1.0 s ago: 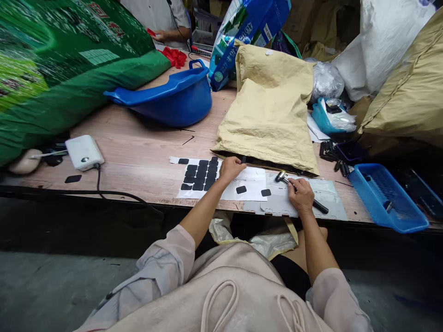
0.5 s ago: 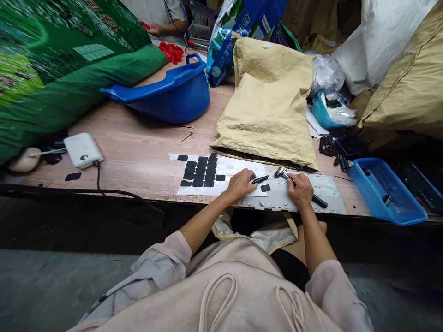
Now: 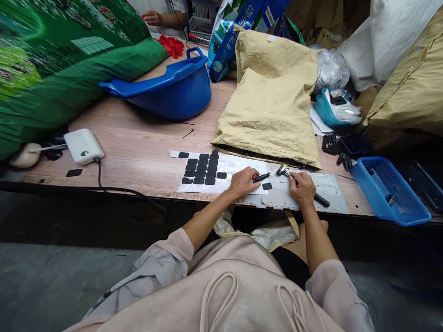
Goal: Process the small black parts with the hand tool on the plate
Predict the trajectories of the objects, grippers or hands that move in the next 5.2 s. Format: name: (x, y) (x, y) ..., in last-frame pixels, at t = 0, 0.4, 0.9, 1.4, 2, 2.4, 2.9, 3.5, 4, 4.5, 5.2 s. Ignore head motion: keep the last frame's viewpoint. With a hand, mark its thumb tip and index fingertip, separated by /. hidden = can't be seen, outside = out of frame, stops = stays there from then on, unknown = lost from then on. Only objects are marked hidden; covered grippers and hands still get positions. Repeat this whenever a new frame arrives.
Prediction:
left hand: (258, 183)/(258, 176) (254, 179)/(267, 175) (261, 187)/(261, 179) stops

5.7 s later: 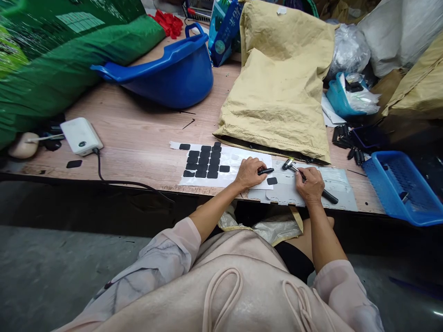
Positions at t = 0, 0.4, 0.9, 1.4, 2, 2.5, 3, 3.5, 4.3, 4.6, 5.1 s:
right hand: (298, 172)/(296, 170) (297, 172)/(296, 170) (297, 172)/(296, 170) (298, 172)/(296, 169) (302, 172)/(314, 157) (299, 171)/(298, 169) (304, 173)/(309, 165) (301, 175)/(303, 187) (300, 176)/(303, 188) (300, 175)/(303, 186) (301, 172)/(305, 166)

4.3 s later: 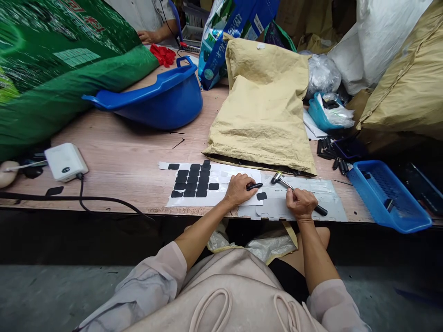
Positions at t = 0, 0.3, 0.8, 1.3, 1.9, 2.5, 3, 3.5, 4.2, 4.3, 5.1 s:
small hammer with black handle: (299, 194) (299, 194) (298, 193) (298, 194) (298, 194) (298, 194) (298, 194) (298, 194) (298, 194) (299, 195) (289, 201)
right hand: (290, 189)/(293, 201) (289, 187)/(293, 199) (289, 185)/(293, 178) (294, 184)/(311, 170) (293, 184)/(296, 176) (290, 184)/(292, 176) (291, 183)/(303, 170) (289, 184)/(293, 176) (288, 183)/(292, 176) (288, 184)/(290, 179) (279, 192)/(280, 182)

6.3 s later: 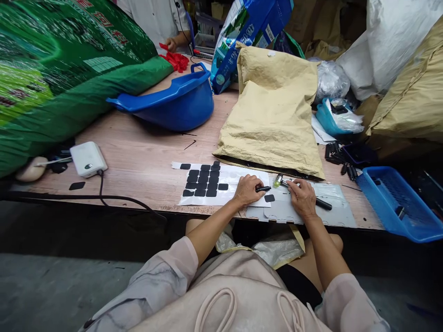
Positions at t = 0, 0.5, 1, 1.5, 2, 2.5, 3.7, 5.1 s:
small hammer with black handle: (302, 193) (302, 192) (301, 193) (302, 193) (302, 193) (302, 193) (294, 209) (305, 192)
small black cylindrical part: (262, 189) (282, 243) hidden hidden hidden hidden hidden hidden
left hand: (264, 192)/(262, 189) (280, 246)/(281, 242) (253, 176)/(253, 175) (251, 163)/(246, 164) (252, 161)/(247, 162) (258, 192)/(258, 188) (263, 191)/(262, 189) (274, 210)/(276, 207)
right hand: (291, 187)/(287, 181) (290, 187)/(287, 181) (289, 186)/(287, 182) (289, 186)/(286, 182) (289, 186)/(286, 182) (289, 186)/(287, 183) (284, 197)/(277, 186) (292, 186)/(289, 180)

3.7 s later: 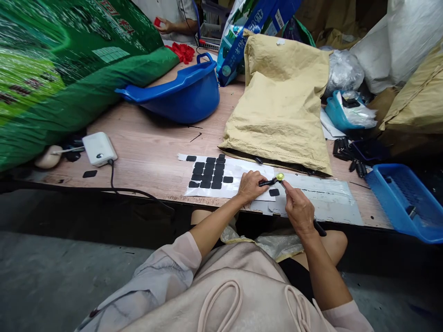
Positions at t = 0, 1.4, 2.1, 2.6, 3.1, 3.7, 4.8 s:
small hammer with black handle: (299, 204) (311, 188) (310, 189) (311, 188) (312, 189) (297, 201) (306, 188)
small black cylindrical part: hidden hidden (261, 166) (264, 182) stops
left hand: (268, 186)/(267, 183) (279, 205)/(280, 201) (261, 170)/(262, 169) (264, 188)/(268, 178) (265, 185)/(265, 181) stops
right hand: (290, 191)/(283, 181) (298, 181)/(295, 176) (297, 181)/(294, 176) (297, 181)/(295, 176) (298, 181)/(296, 176) (288, 189)/(280, 180) (293, 179)/(290, 175)

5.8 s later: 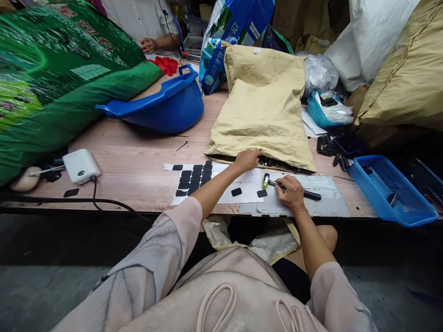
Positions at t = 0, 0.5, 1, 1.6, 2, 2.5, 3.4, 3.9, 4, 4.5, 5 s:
small hammer with black handle: (291, 189) (291, 190) (291, 190) (290, 189) (292, 189) (292, 188) (283, 197) (292, 193) stops
small black cylindrical part: hidden hidden hidden hidden (253, 177) (254, 181) (254, 181) (255, 181) (255, 181) (264, 204) hidden
left hand: (257, 159)/(261, 157) (261, 128)/(265, 125) (272, 161)/(268, 158) (270, 163)/(265, 162) (254, 183)/(250, 183) (253, 187)/(251, 182) (253, 185)/(253, 182) (253, 186)/(253, 182) (252, 186)/(253, 182) (260, 210)/(261, 205) (264, 239)/(264, 236)
right hand: (277, 185)/(275, 183) (277, 185)/(274, 184) (277, 185)/(275, 183) (276, 184)/(275, 182) (277, 184)/(275, 182) (278, 182)/(276, 181) (270, 185)/(265, 178) (278, 181)/(274, 175) (281, 180)/(278, 177) stops

